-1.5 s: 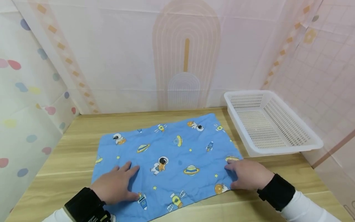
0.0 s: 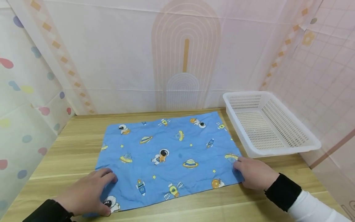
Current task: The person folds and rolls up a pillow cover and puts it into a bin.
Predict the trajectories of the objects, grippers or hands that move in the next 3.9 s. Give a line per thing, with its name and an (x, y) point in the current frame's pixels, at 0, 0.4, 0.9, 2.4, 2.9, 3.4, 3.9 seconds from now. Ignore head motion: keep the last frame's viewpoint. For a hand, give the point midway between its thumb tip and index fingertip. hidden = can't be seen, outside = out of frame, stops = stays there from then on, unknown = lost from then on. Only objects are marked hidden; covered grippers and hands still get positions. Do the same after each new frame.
blue space-print pillow cover: (169, 158) (169, 158) (169, 158) (171, 162) (170, 162) (169, 166) (169, 161)
left hand: (109, 196) (108, 192) (104, 189) (97, 199) (92, 196) (85, 200) (85, 180)
right hand: (231, 177) (230, 175) (229, 171) (239, 176) (242, 173) (244, 176) (238, 160)

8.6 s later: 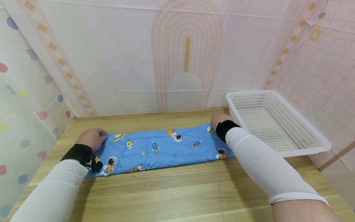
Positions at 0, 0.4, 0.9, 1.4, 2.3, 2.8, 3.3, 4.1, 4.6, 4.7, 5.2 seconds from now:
left hand: (100, 136) (99, 137) (99, 137) (99, 136) (99, 137) (98, 138) (105, 138) (107, 150) (110, 154) (110, 155) (116, 160)
right hand: (208, 124) (208, 125) (209, 124) (208, 123) (194, 142) (193, 145) (191, 151) (194, 145) (194, 143) stops

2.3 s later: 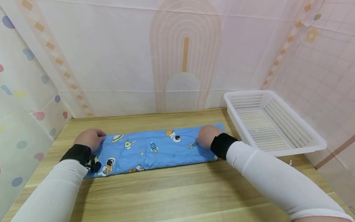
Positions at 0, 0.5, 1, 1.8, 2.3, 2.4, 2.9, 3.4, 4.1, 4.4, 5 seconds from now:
blue space-print pillow cover: (161, 149) (161, 148) (161, 147) (165, 148) (166, 149) (166, 149) (167, 149) (169, 150) (171, 148) (173, 148) (180, 149)
left hand: (97, 137) (96, 139) (103, 139) (105, 150) (108, 155) (109, 155) (114, 160) (124, 161) (132, 155) (134, 157) (141, 167)
right hand: (193, 142) (191, 145) (190, 151) (193, 145) (192, 143) (192, 142) (192, 140) (176, 151) (141, 186) (151, 195) unknown

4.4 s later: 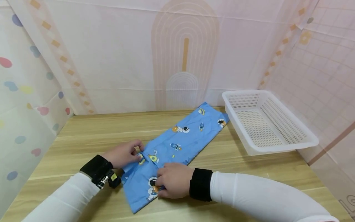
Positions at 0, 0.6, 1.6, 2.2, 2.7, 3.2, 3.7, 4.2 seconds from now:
blue space-print pillow cover: (173, 146) (180, 147) (178, 150) (184, 142) (182, 145) stops
left hand: (135, 155) (143, 165) (147, 165) (151, 160) (137, 165) (138, 163) (139, 165) (140, 166)

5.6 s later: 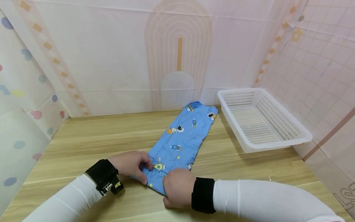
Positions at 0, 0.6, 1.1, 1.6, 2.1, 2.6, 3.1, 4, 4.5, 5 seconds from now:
left hand: (142, 176) (140, 172) (139, 166) (142, 163) (141, 165) (142, 171) (139, 170) (141, 170) (143, 167) (144, 168)
right hand: (160, 194) (165, 187) (167, 180) (168, 177) (169, 178) (167, 186) (171, 182) (172, 177) stops

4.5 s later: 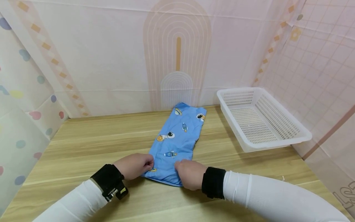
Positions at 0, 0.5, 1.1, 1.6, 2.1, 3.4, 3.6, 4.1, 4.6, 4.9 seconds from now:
blue space-print pillow cover: (175, 146) (175, 145) (175, 145) (176, 143) (176, 141) (177, 140) stops
left hand: (143, 167) (144, 168) (146, 176) (146, 170) (146, 165) stops
right hand: (172, 175) (172, 174) (171, 180) (173, 175) (174, 174) (173, 165) (173, 163) (173, 171) (175, 167) (175, 168)

